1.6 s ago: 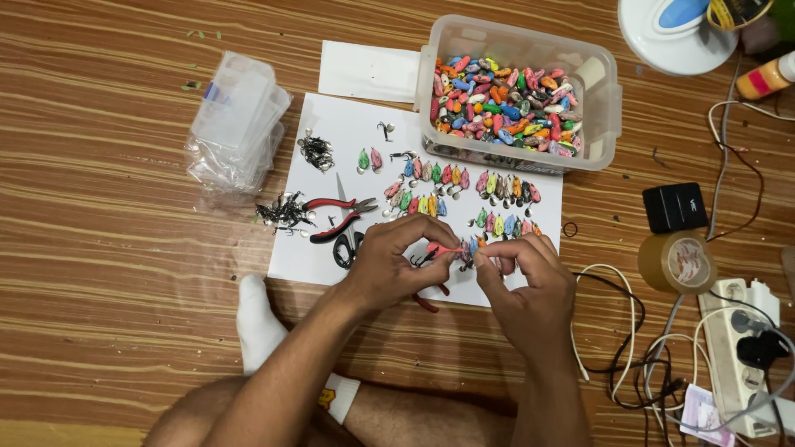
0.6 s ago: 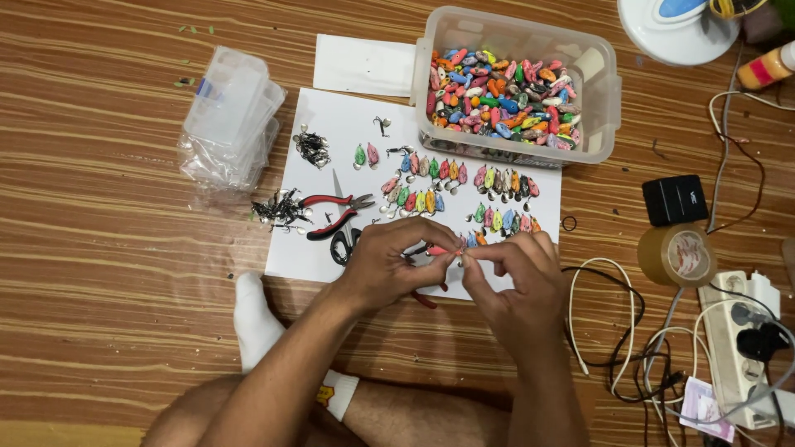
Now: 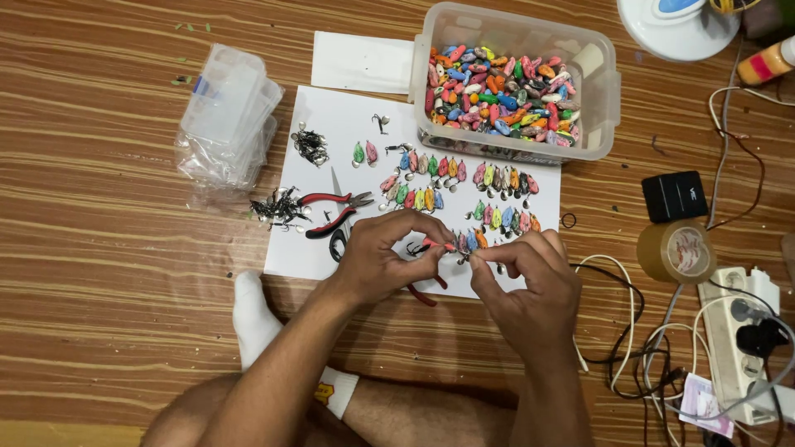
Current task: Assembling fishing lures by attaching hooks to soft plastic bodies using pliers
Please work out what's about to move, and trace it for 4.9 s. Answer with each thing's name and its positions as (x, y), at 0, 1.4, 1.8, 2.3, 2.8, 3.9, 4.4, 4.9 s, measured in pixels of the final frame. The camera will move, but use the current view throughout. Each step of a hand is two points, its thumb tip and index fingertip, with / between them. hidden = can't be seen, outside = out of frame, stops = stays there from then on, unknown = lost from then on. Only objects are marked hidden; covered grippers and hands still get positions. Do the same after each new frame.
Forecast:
pink soft fishing lure with hook: (436, 245) (475, 233) (461, 231) (468, 239) (470, 243) (469, 235) (469, 238) (466, 249)
left hand: (443, 250)/(440, 246) (447, 240)/(443, 225) (437, 227)/(434, 225) (443, 233)/(447, 232) (451, 245)/(449, 239) (442, 231)/(450, 230) (451, 240)/(458, 241) (470, 262)/(476, 241)
right hand: (476, 255)/(480, 254) (482, 239)/(480, 227) (475, 239)/(467, 231) (471, 244)/(471, 230) (467, 247)/(468, 237) (492, 242)/(492, 238) (496, 241)/(496, 234) (480, 251)/(479, 245)

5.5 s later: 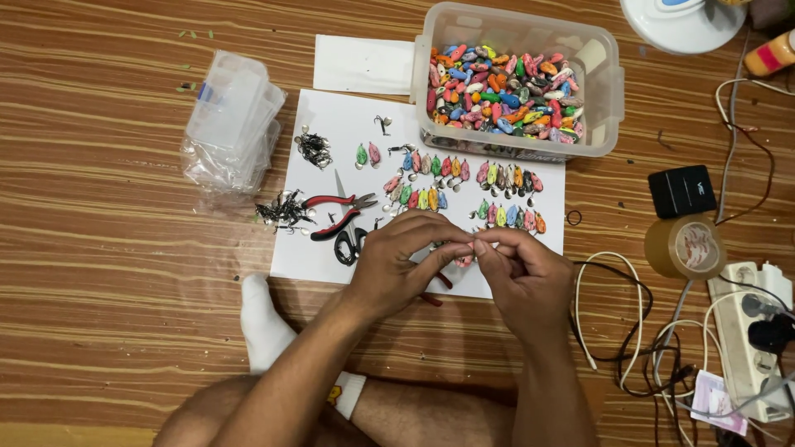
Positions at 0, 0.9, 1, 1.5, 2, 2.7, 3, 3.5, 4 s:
pink soft fishing lure with hook: (463, 257) hidden hidden hidden (460, 249) (448, 235) (441, 227) (439, 223) (448, 247)
left hand: (462, 247)/(469, 239) (461, 243)/(466, 237) (458, 240)/(462, 234) (460, 240)/(462, 242) (463, 257)/(463, 244) (445, 241)/(431, 241) (442, 225)/(410, 220) (439, 222)/(440, 203) (441, 241)/(459, 213)
right hand: (480, 246)/(476, 243) (475, 243)/(474, 240) (474, 243)/(473, 239) (484, 239)/(483, 235) (478, 235)/(479, 229) (561, 218)/(559, 206) (426, 246)/(432, 249) (455, 242)/(454, 234) (472, 246)/(465, 240)

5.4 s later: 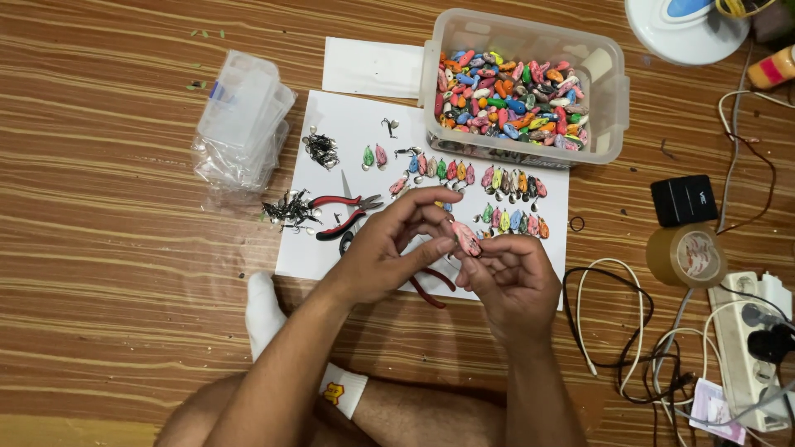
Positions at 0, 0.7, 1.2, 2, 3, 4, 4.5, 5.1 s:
pink soft fishing lure with hook: (465, 238) (464, 241) (461, 241) (453, 236) (451, 233) (445, 225) (455, 222) (453, 224)
left hand: (449, 249)/(455, 195) (449, 243)/(452, 189) (447, 243)/(453, 191) (432, 219)/(453, 196) (428, 216)/(447, 195) (439, 218)/(445, 201) (455, 249)/(456, 205) (454, 243)/(451, 203)
right hand: (470, 262)/(486, 244) (455, 269)/(478, 257) (453, 265)/(475, 254) (447, 258)/(465, 250) (444, 255)/(463, 245) (444, 250)/(467, 231) (472, 239)/(463, 239) (468, 235)/(460, 234)

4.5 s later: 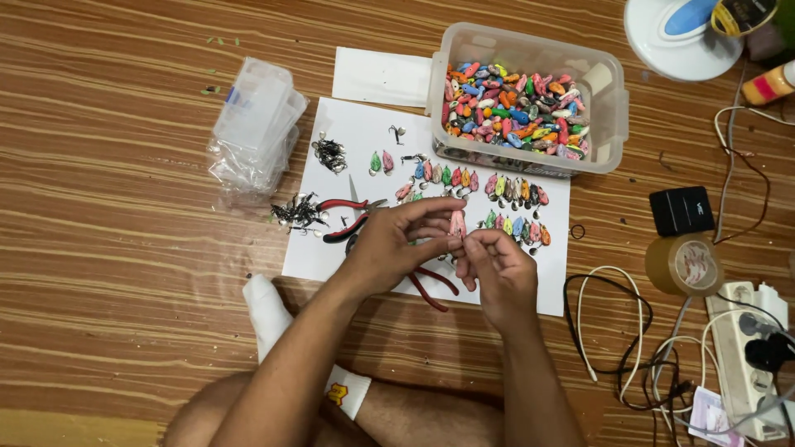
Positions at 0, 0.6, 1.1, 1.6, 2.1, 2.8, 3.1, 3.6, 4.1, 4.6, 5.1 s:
pink soft fishing lure with hook: (457, 225) (455, 226) (459, 237) (463, 236) (464, 245) (464, 243) (462, 240) (458, 243) (419, 205) (427, 215) (458, 240)
pliers with dark red handles and black jaws: (419, 277) (419, 277) (419, 277) (419, 277) (419, 277) (419, 277) (419, 277) (419, 277) (408, 272) (437, 258) (512, 268)
left hand: (458, 250)/(459, 208) (456, 244)/(453, 206) (463, 254)/(459, 225) (464, 242)/(463, 223) (460, 250)/(472, 237) (456, 250)/(469, 228) (449, 244)/(462, 216) (441, 239)/(458, 214) (421, 214)/(410, 183) (427, 233)/(430, 206) (453, 253)/(469, 228)
right hand: (473, 242)/(464, 242) (470, 238)/(462, 237) (482, 244)/(474, 239) (484, 253)/(479, 237) (482, 257)/(488, 241) (473, 261)/(486, 242) (463, 264)/(480, 247) (456, 269)/(476, 256) (424, 291)/(428, 269) (449, 273)/(448, 268) (500, 282)/(491, 267)

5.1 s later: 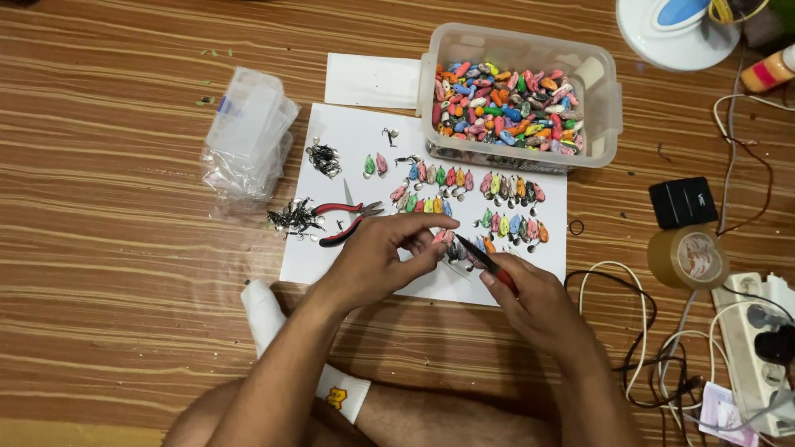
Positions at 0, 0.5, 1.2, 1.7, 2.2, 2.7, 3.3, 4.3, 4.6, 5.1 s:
pink soft fishing lure with hook: (442, 238) (446, 243) (447, 248) (435, 256) (412, 224) (445, 249) (447, 245) (455, 245) stops
pliers with dark red handles and black jaws: (488, 263) (495, 265) (493, 269) (480, 280) (448, 264) (433, 269) (408, 276) stops
left hand: (438, 251)/(453, 226) (445, 253)/(462, 228) (446, 259)/(465, 240) (435, 264)/(456, 254) (410, 238)/(425, 211) (441, 254)/(454, 244) (444, 254)/(453, 230) (446, 257)/(453, 232) (445, 259)/(453, 234) (445, 256)/(442, 232)
right hand: (490, 280)/(480, 265) (496, 283)/(485, 268) (489, 287)/(482, 278) (469, 296)/(482, 310) (457, 289)/(453, 272) (400, 288)/(406, 268) (467, 260)/(470, 239) (474, 257)/(478, 240) (474, 257)/(478, 240) (466, 264)/(475, 229)

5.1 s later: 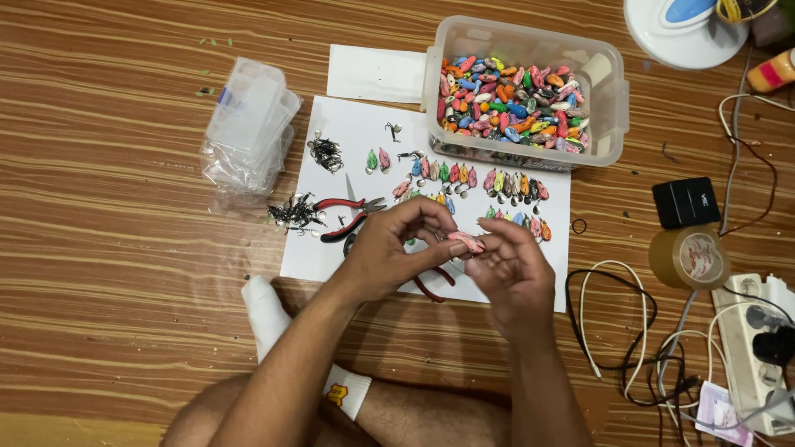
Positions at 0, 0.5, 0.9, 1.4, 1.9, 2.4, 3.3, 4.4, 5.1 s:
pliers with dark red handles and black jaws: (421, 274) (421, 274) (421, 274) (421, 274) (421, 274) (421, 274) (421, 274) (514, 260) (522, 271)
left hand: (456, 253)/(453, 229) (457, 250)/(451, 236) (458, 251)/(451, 235) (456, 253)/(453, 232) (452, 250)/(452, 228) (451, 241)/(458, 207) (443, 230)/(461, 216) (464, 260)/(471, 222) (465, 268)/(472, 239)
right hand: (475, 262)/(484, 226) (465, 258)/(483, 237) (466, 258)/(483, 240) (466, 261)/(479, 236) (467, 265)/(485, 241) (467, 264)/(484, 248) (456, 264)/(480, 258) (511, 278)/(506, 260) (538, 285)/(532, 261)

